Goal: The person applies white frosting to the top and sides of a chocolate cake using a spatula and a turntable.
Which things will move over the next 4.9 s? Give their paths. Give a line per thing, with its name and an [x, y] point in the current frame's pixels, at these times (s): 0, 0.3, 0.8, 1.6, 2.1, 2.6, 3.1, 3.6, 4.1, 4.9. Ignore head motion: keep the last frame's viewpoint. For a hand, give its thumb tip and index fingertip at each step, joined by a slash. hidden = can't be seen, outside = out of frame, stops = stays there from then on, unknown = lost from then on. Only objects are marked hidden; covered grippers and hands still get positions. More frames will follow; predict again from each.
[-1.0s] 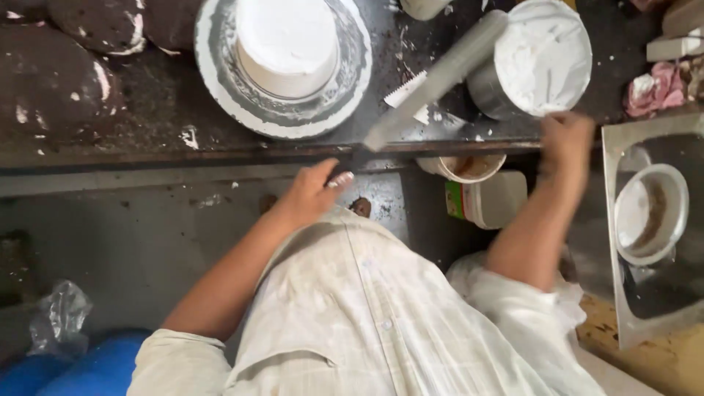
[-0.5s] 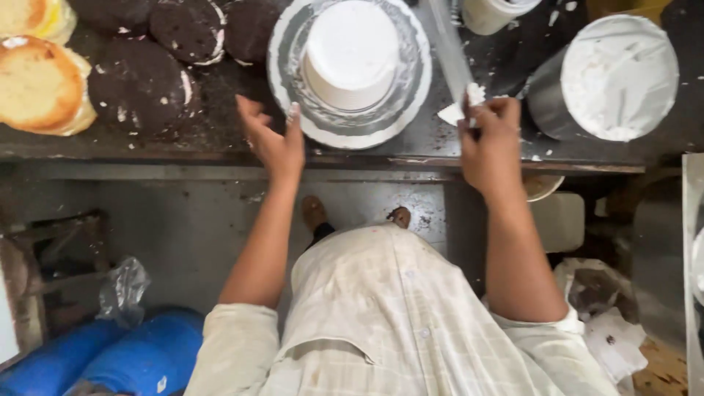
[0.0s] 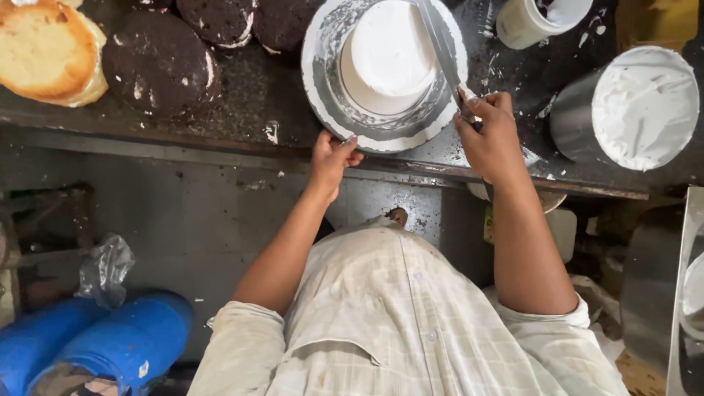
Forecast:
long metal icing spatula with black handle: [450, 73] [414, 82] [590, 237] [484, 76] [400, 95] [588, 223] [510, 95] [479, 75] [442, 69] [585, 216]
left hand: [354, 138]/[347, 133] [369, 154]/[366, 150] [465, 223]/[462, 203] [327, 120]/[296, 96] [335, 132]/[310, 104] [479, 227]/[469, 204] [439, 176]/[430, 175] [341, 125]/[339, 133] [352, 133]/[350, 137] [463, 218]/[457, 204]
right hand: [455, 118]/[464, 105] [431, 114]/[427, 104] [569, 129]/[570, 128] [489, 120]/[490, 108] [425, 127]/[423, 127] [497, 137]/[492, 137] [470, 146]/[482, 116] [480, 115]/[491, 108] [446, 103]/[455, 98] [546, 135]/[557, 129]

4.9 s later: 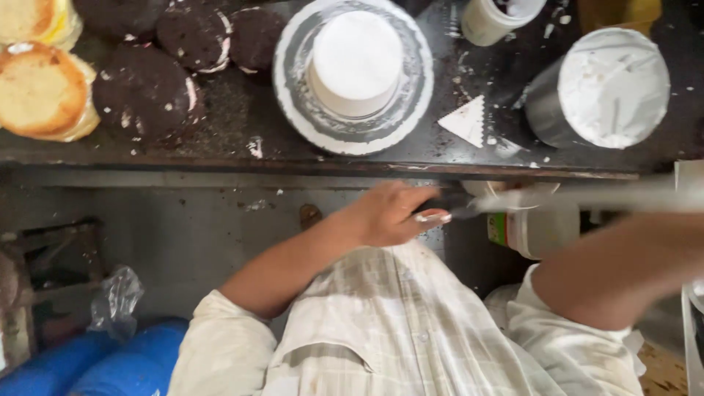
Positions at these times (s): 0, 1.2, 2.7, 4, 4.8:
long metal icing spatula with black handle: [556, 198] [443, 74] [463, 133] [412, 81] [531, 178]
left hand: [441, 212]/[436, 199] [307, 123]/[317, 130] [413, 191]/[410, 192] [330, 146]/[324, 139] [416, 211]/[411, 187]
right hand: [520, 127]/[531, 120] [444, 111]/[454, 104] [610, 141]/[601, 133] [420, 119]/[427, 112] [506, 129]/[505, 127]

